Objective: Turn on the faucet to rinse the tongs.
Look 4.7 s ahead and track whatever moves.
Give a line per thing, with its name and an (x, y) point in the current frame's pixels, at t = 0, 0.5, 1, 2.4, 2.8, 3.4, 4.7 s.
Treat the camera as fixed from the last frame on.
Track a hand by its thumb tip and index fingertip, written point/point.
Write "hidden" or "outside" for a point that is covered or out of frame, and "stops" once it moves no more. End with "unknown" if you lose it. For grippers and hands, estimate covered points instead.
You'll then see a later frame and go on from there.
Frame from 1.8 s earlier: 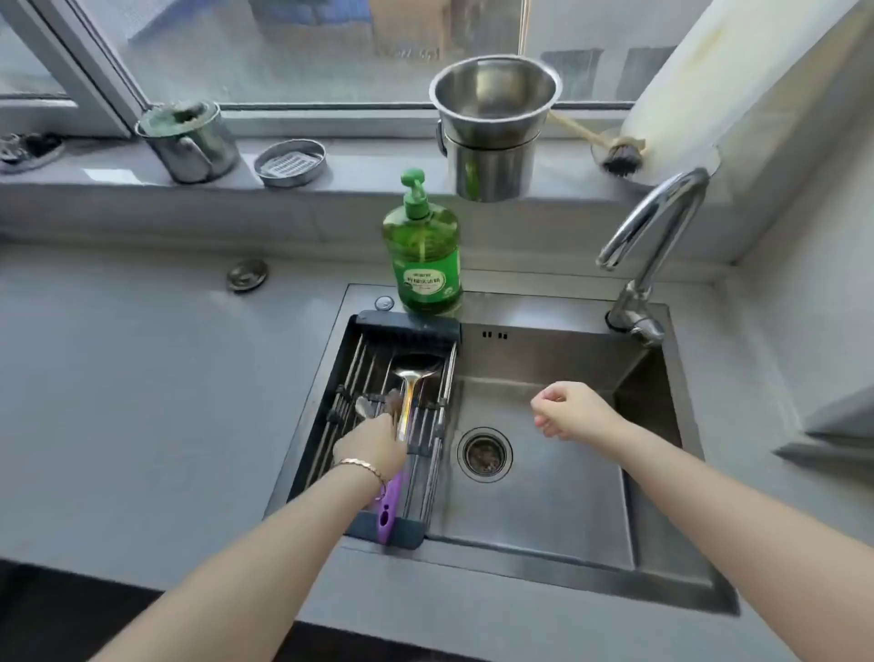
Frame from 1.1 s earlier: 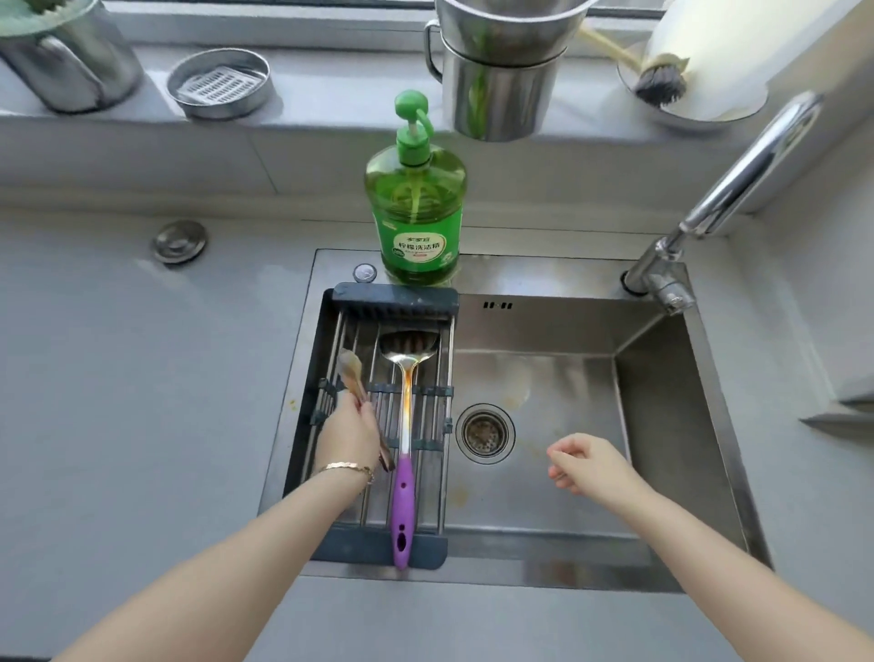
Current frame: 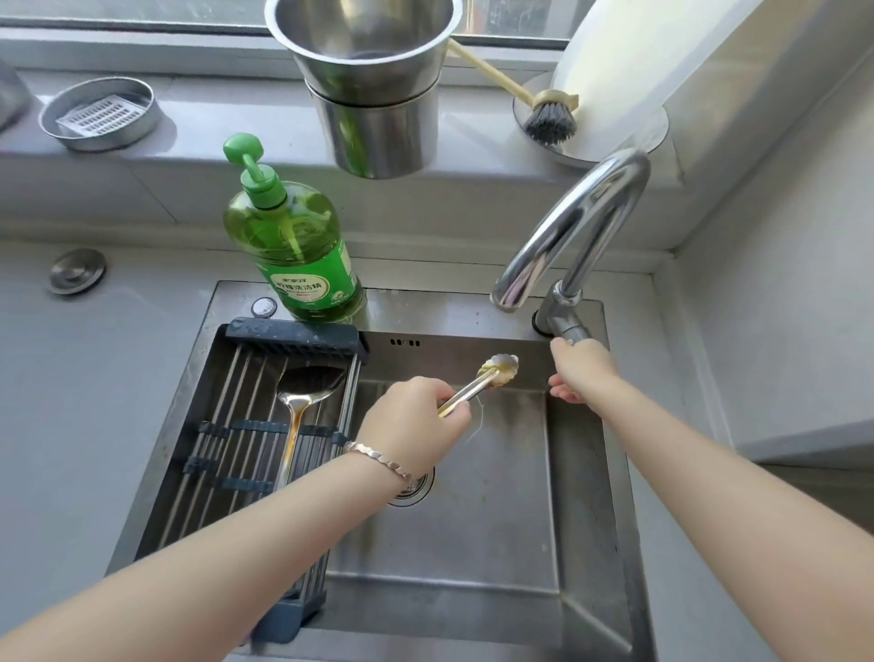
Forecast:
metal tongs: (453, 400) (439, 403) (430, 407) (459, 407) (457, 395) (457, 403) (399, 422)
left hand: (456, 397)/(446, 418) (443, 401)/(438, 417) (428, 409)/(415, 435) (460, 419)/(486, 421) (465, 417)/(486, 406) (455, 426)/(478, 420) (406, 442)/(409, 438)
right hand: (560, 342)/(552, 363) (569, 357)/(562, 378) (480, 353)/(468, 373) (478, 352)/(480, 362) (484, 340)/(485, 348) (489, 344)/(492, 350) (459, 382)/(446, 383)

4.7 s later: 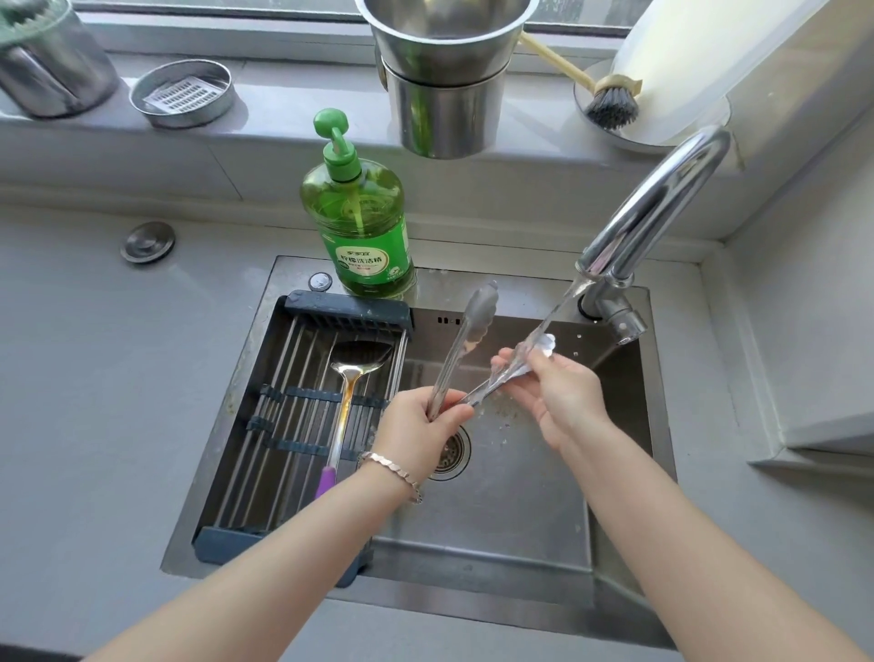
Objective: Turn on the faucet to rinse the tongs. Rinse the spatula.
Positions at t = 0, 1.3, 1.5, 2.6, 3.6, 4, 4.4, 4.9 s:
metal tongs: (462, 385) (508, 375) (520, 356) (484, 385) (523, 473) (516, 452) (509, 480) (509, 480)
metal spatula with purple handle: (336, 444) (336, 444) (336, 444) (336, 444) (336, 444) (343, 433) (317, 430) (392, 462)
left hand: (469, 403)/(470, 400) (518, 372)/(500, 419) (516, 349)/(507, 403) (487, 393)/(456, 386) (399, 434)/(401, 433) (359, 459)/(327, 443) (326, 429)/(318, 458) (407, 456)/(374, 475)
right hand: (519, 350)/(507, 351) (511, 330)/(502, 343) (514, 324)/(506, 330) (530, 331)/(495, 338) (500, 469)/(534, 478) (522, 484)/(536, 473) (526, 460)/(522, 453) (460, 432)/(475, 370)

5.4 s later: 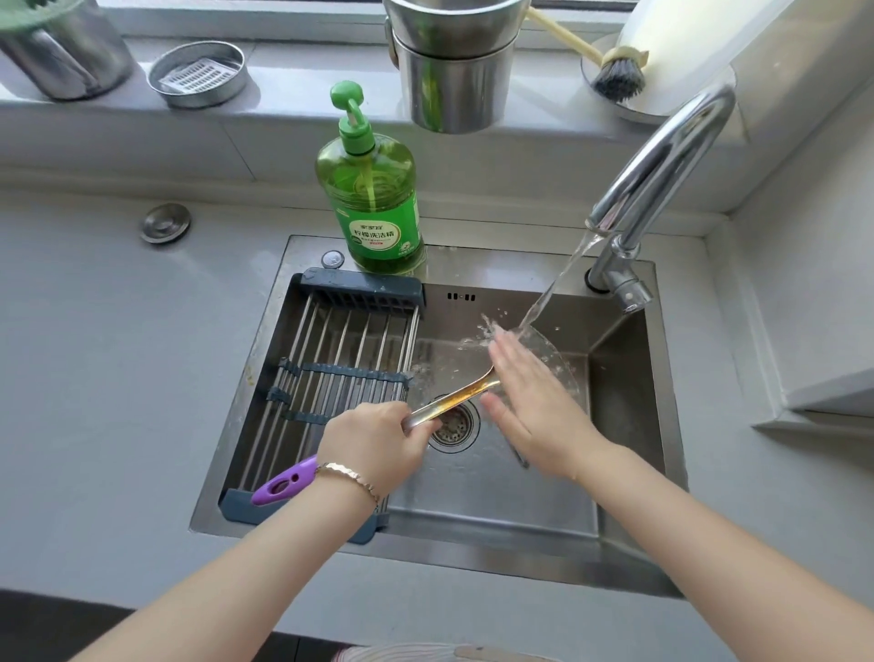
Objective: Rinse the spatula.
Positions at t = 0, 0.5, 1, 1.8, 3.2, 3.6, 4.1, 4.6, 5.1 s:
metal spatula with purple handle: (421, 415) (430, 403) (486, 376) (495, 364) (471, 375) (458, 403) (437, 384) (417, 379) (392, 378)
left hand: (440, 411)/(404, 430) (449, 398)/(416, 421) (486, 377)/(468, 395) (463, 379)/(443, 390) (457, 390)/(423, 393) (468, 433)/(432, 434) (424, 380)/(401, 373) (403, 375)/(376, 372) (383, 373)/(354, 370)
right hand: (485, 389)/(491, 333) (489, 364)/(504, 314) (507, 351)/(499, 343) (486, 353)/(492, 344) (519, 356)/(516, 348) (511, 389)/(493, 387) (506, 409)/(511, 354) (490, 393)/(508, 334) (471, 404)/(488, 331)

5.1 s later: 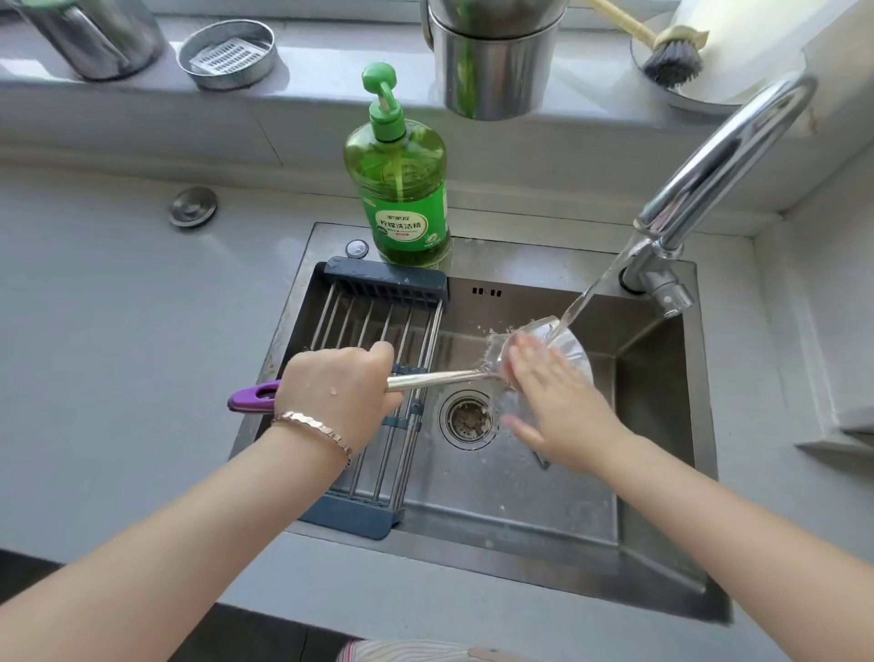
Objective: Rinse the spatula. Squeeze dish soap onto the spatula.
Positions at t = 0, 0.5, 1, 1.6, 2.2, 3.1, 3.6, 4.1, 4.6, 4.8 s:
metal spatula with purple handle: (417, 381) (470, 375) (553, 362) (608, 365) (618, 385) (449, 390) (440, 387) (338, 302) (310, 73) (329, 72)
left hand: (406, 372)/(377, 368) (454, 377)/(421, 377) (525, 373)/(503, 369) (569, 362)/(505, 343) (561, 392)/(541, 373) (431, 385)/(435, 387) (429, 387)/(430, 393) (341, 320)/(330, 330) (351, 55)/(331, 98) (373, 46)/(354, 92)
right hand: (495, 407)/(516, 331) (565, 370)/(556, 355) (626, 318)/(596, 316) (723, 377)/(686, 389) (712, 360)/(681, 381) (642, 324)/(641, 317) (618, 331)/(646, 311) (502, 293)/(482, 292) (383, 77)/(381, 130) (370, 76)/(370, 104)

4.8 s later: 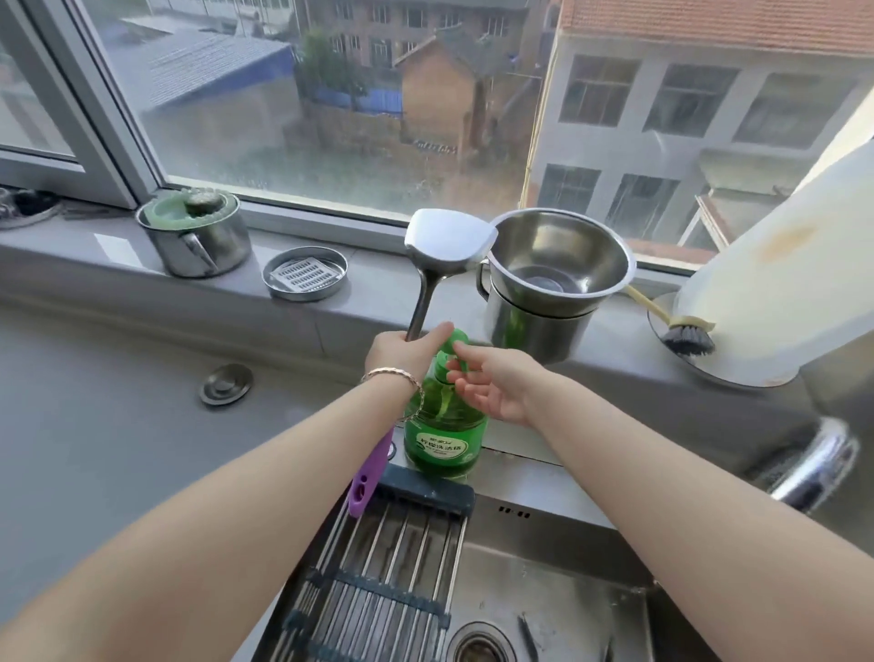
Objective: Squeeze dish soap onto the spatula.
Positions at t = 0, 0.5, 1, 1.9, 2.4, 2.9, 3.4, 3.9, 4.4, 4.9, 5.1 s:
metal spatula with purple handle: (412, 334) (416, 346) (423, 421) outside outside outside outside outside outside outside outside
left hand: (453, 320)/(431, 352) (450, 332)/(419, 364) (422, 405)/(390, 470) outside outside outside outside outside outside outside outside
right hand: (449, 343)/(447, 367) (448, 354)/(448, 370) (555, 453)/(525, 464) outside/(646, 627) outside/(624, 642) outside outside outside outside/(625, 632) outside outside

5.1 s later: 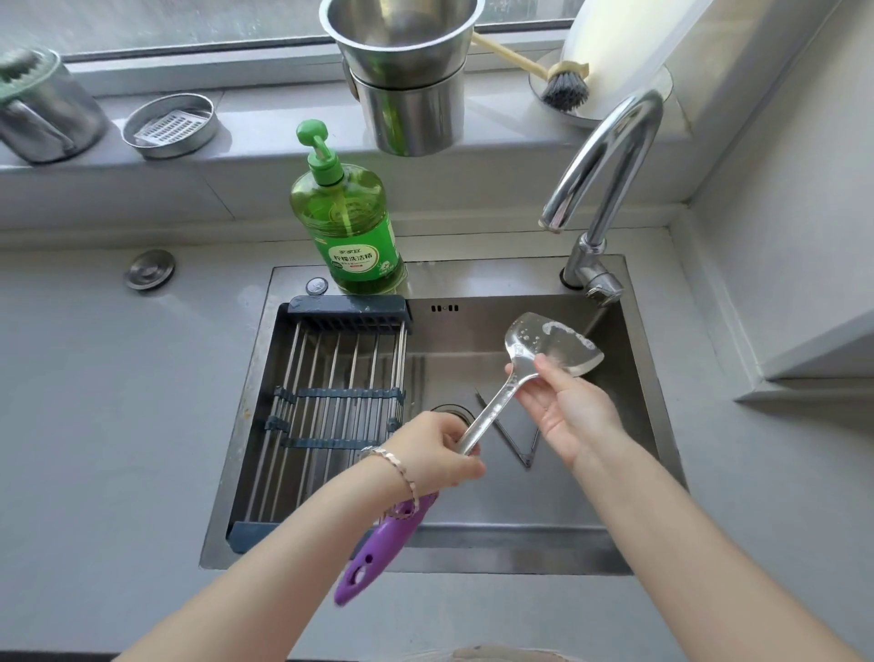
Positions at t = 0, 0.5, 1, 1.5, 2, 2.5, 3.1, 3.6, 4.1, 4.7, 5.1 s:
metal spatula with purple handle: (471, 437) (456, 415) (453, 415) (460, 418) (468, 420) (471, 435) (473, 447) (462, 447) (456, 451) (449, 398) (443, 426)
left hand: (482, 463)/(475, 462) (443, 441)/(415, 472) (437, 439)/(419, 463) (449, 410)/(427, 465) (453, 411)/(427, 466) (451, 425)/(401, 466) (462, 438)/(405, 471) (447, 439)/(391, 472) (434, 442)/(379, 475) (432, 404)/(438, 455) (400, 344)/(428, 364)
right hand: (527, 359)/(522, 355) (539, 364)/(516, 389) (482, 415)/(491, 370) (488, 414)/(494, 376) (484, 432)/(477, 403) (500, 417)/(515, 418) (449, 445)/(504, 458) (523, 434)/(560, 443) (543, 439)/(554, 437) (512, 344)/(498, 356) (419, 388)/(397, 389)

